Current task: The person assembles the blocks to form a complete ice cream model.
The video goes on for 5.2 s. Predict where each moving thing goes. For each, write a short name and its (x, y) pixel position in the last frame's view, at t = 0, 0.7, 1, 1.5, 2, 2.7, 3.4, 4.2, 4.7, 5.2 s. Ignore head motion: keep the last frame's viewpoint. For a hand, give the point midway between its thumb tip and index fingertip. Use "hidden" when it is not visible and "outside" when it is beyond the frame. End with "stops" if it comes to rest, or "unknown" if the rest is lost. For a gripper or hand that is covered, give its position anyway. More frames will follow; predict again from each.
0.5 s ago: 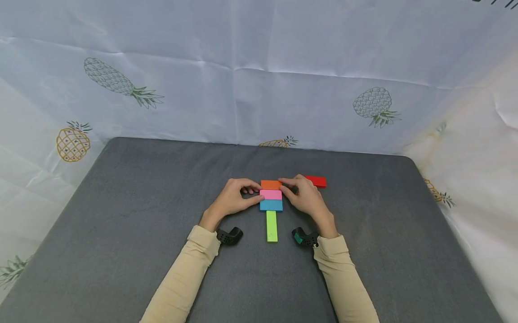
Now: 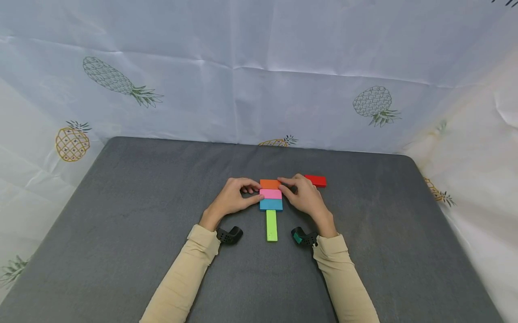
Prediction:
red rectangular block: (316, 180) (316, 180) (316, 180) (316, 180) (316, 180) (315, 179) (315, 180) (314, 179) (303, 177) (296, 175)
right hand: (278, 185) (280, 185) (286, 182) (298, 178) (304, 178) (314, 179) (316, 182) (315, 180) (304, 177) (296, 177)

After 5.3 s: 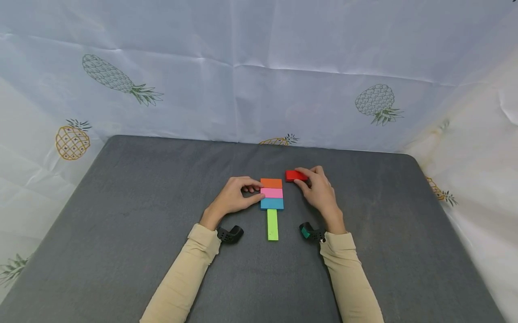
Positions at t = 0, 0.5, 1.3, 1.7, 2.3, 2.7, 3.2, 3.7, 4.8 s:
red rectangular block: (295, 175) (293, 173) (288, 175) (287, 175) (286, 174) (284, 174) (280, 174) (278, 174) (273, 173)
right hand: (296, 175) (292, 173) (287, 175) (291, 174) (296, 175) (293, 175) (291, 174) (288, 174) (284, 175)

